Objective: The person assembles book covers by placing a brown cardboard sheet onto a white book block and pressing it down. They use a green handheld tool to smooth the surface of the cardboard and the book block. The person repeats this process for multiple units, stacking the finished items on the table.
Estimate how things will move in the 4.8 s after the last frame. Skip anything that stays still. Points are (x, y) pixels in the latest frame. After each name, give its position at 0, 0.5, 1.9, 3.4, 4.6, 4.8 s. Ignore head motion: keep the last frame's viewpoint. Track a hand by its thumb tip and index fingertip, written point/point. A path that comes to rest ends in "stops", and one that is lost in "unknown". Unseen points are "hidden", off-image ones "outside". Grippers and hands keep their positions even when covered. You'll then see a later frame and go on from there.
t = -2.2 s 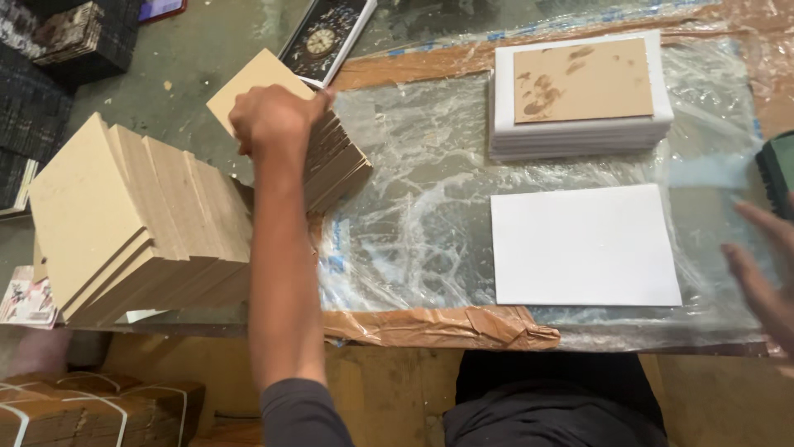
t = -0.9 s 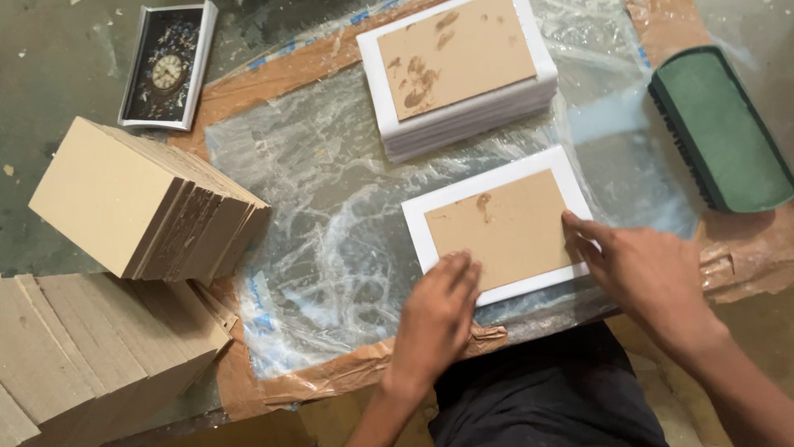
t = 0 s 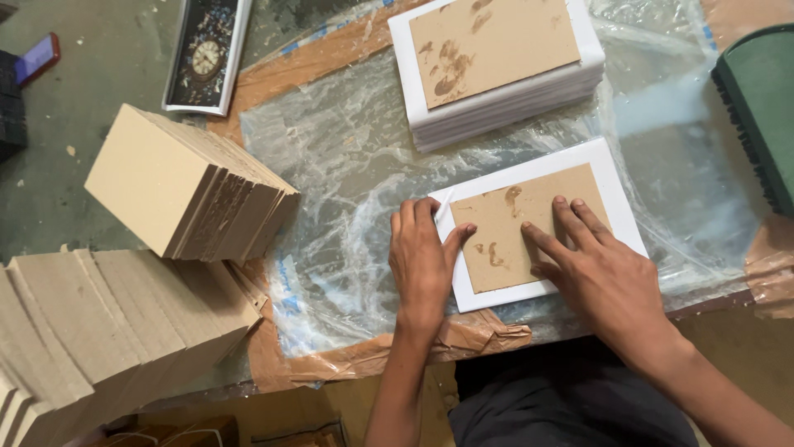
green handheld brush: (763, 114) (763, 114) (763, 114) (685, 184) (785, 135) (785, 135)
brown cardboard sheet: (533, 228) (533, 228) (486, 29) (490, 45) stops
brown cardboard sheet: (148, 179) (148, 179) (148, 179) (148, 179) (146, 163) (118, 161)
white paper sheet: (537, 226) (534, 227) (494, 28) (493, 48) stops
left hand: (474, 229)/(433, 204) (471, 232)/(430, 215) (445, 67)/(407, 8) (452, 293)/(445, 232) (211, 132)/(177, 171) (151, 139)/(152, 175)
right hand: (540, 269)/(528, 227) (553, 273)/(526, 227) (682, 275)/(684, 224) (635, 215)/(675, 153) (650, 218)/(670, 161) (641, 263)/(645, 210)

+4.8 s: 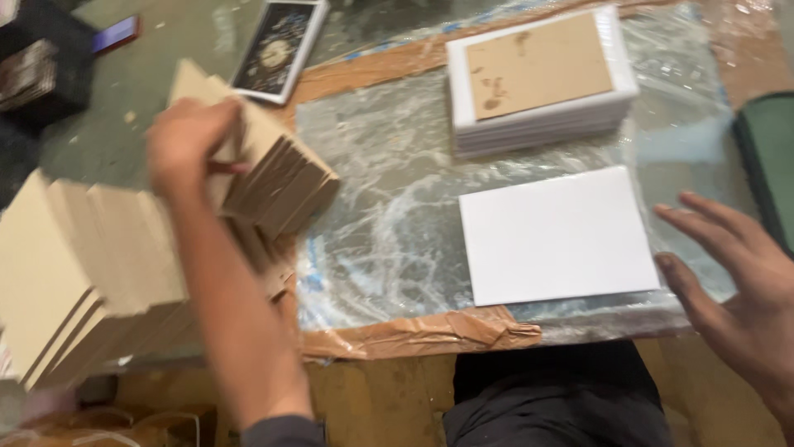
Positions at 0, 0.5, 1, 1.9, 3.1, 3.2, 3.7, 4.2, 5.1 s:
green handheld brush: (772, 168) (772, 168) (772, 168) (772, 168) (772, 168) (772, 168) (772, 168) outside (541, 222)
brown cardboard sheet: (198, 118) (560, 232) (553, 236) (549, 239) (565, 231) (563, 227) (528, 61) (543, 59) (543, 59)
white paper sheet: (557, 237) (557, 237) (557, 237) (557, 237) (571, 230) (567, 226) (535, 62) (545, 62) (545, 62)
left hand: (232, 103)/(224, 135) (502, 280)/(529, 249) (518, 291)/(524, 257) (499, 236)/(462, 201) (528, 266)/(489, 204) (527, 256)/(488, 193) (484, 89)/(448, 30) (495, 280)/(479, 202) (743, 300)/(705, 243)
right hand: (661, 263)/(670, 214) (642, 250)/(636, 220) (634, 267)/(623, 237) (577, 264)/(573, 235) (577, 255)/(560, 215) (595, 262)/(591, 228) (723, 276)/(728, 238) (741, 206)/outside (512, 256)/(545, 188)

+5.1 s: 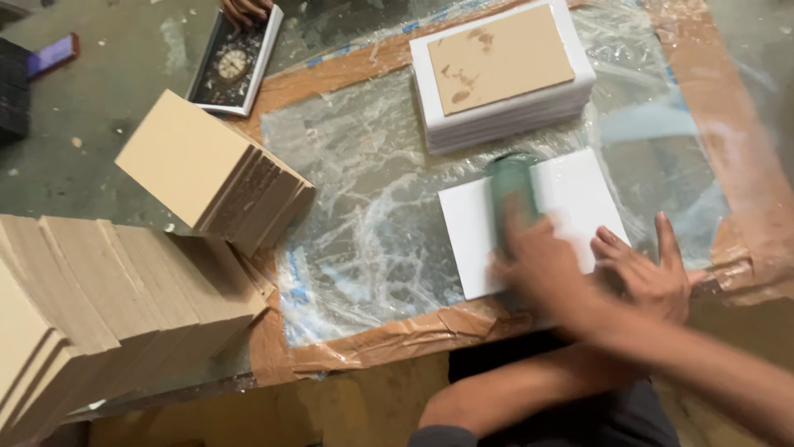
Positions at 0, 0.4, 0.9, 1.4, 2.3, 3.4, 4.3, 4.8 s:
green handheld brush: (515, 217) (529, 165) (722, 145) stops
brown cardboard sheet: (184, 158) (184, 158) (163, 144) (538, 204) (527, 227) stops
left hand: (698, 270)/(659, 221) (533, 345)/(511, 298) (226, 126)/(183, 159) (481, 252)/(499, 224) (473, 231)/(437, 197) (470, 230)/(432, 198) (460, 219)/(447, 220) (490, 251)/(451, 197)
right hand: (488, 254)/(511, 185) (528, 227)/(561, 189) (650, 215)/(658, 169) (637, 225)/(617, 194) (523, 258)/(515, 211) (520, 268)/(511, 222) (518, 264)/(512, 219) (514, 251)/(513, 210)

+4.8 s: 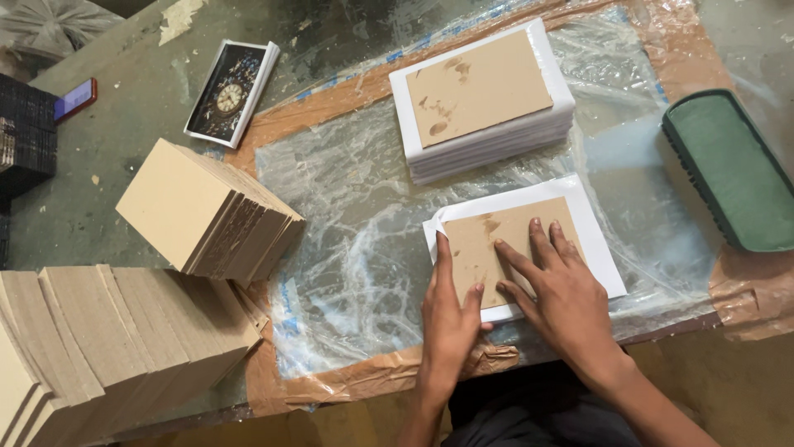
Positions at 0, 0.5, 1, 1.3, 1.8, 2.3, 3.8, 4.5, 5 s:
green handheld brush: (732, 170) (732, 170) (732, 170) (751, 181) (619, 191) (476, 253) (723, 205) stops
brown cardboard sheet: (516, 253) (475, 97) (470, 90) stops
brown cardboard sheet: (174, 204) (174, 204) (174, 204) (174, 204) (174, 204) (174, 204) (166, 218) (510, 257) (510, 258)
white paper sheet: (524, 250) (477, 94) stops
left hand: (479, 283)/(438, 229) (434, 133)/(373, 74) (448, 158)/(384, 110) (468, 313)/(439, 238) (462, 313)/(436, 243) (469, 309)/(439, 241) (244, 173)/(225, 186) (475, 325)/(493, 293) (480, 326)/(495, 295)
right hand: (503, 284)/(501, 242) (642, 293)/(646, 249) (696, 220)/(730, 172) (720, 216)/(771, 177) (605, 231)/(621, 186) (475, 288)/(481, 229) (586, 278)/(583, 235) (583, 276)/(581, 250) (582, 278)/(577, 252)

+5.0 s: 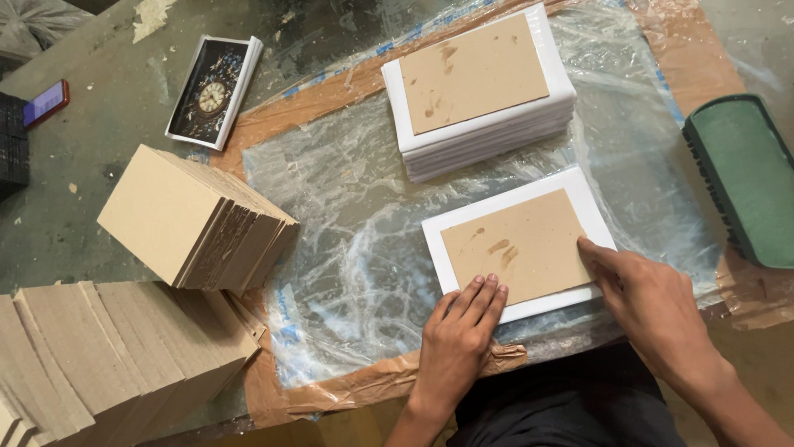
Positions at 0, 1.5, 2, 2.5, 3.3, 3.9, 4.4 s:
brown cardboard sheet: (516, 248) (515, 250) (515, 250) (515, 250) (515, 250) (527, 247) (464, 77)
white paper sheet: (520, 246) (520, 246) (520, 246) (520, 246) (514, 248) (535, 245) (472, 78)
left hand: (486, 320)/(502, 287) (470, 257)/(425, 225) (469, 256)/(422, 224) (466, 253)/(420, 221) (430, 237)/(424, 234) (495, 281)/(443, 211) (425, 108)/(382, 47)
right hand: (592, 268)/(586, 241) (535, 277)/(520, 244) (532, 274)/(518, 244) (527, 271)/(512, 241) (524, 274)/(510, 248) (545, 277)/(535, 236) (668, 293)/(664, 252)

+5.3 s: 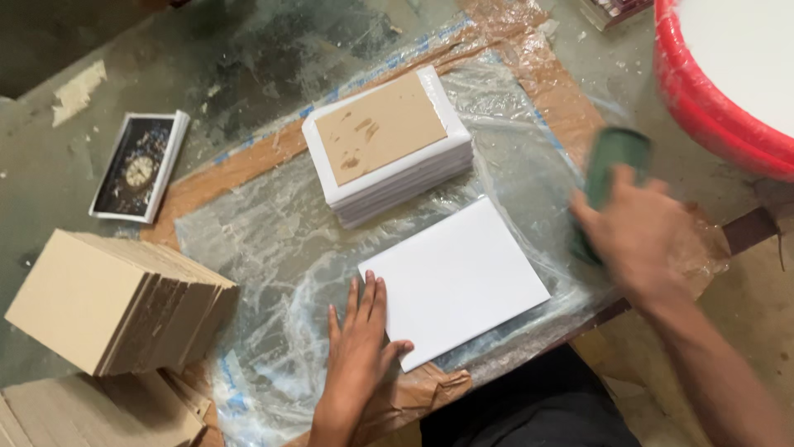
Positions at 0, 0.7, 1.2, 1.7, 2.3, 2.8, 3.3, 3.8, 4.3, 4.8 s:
green handheld brush: (612, 189) (420, 286) (405, 296) (643, 169) (638, 178) stops
brown cardboard sheet: (74, 300) (74, 300) (74, 300) (74, 300) (74, 300) (88, 272) (452, 283) stops
left hand: (411, 347)/(378, 277) (408, 350)/(376, 281) (565, 333)/(544, 290) (391, 358)/(358, 327) (363, 321)/(328, 300) (171, 230)/(139, 259) (425, 343)/(430, 314) (425, 348)/(438, 312) (412, 286)/(370, 260) (411, 289)/(369, 267)
right hand: (572, 194)/(621, 176) (419, 319)/(430, 274) (391, 338)/(394, 295) (590, 224)/(603, 180) (521, 291)/(527, 247) (514, 308)/(517, 256) (518, 274)/(508, 248) (512, 284)/(500, 258) (476, 288)/(462, 255) (476, 290)/(467, 256)

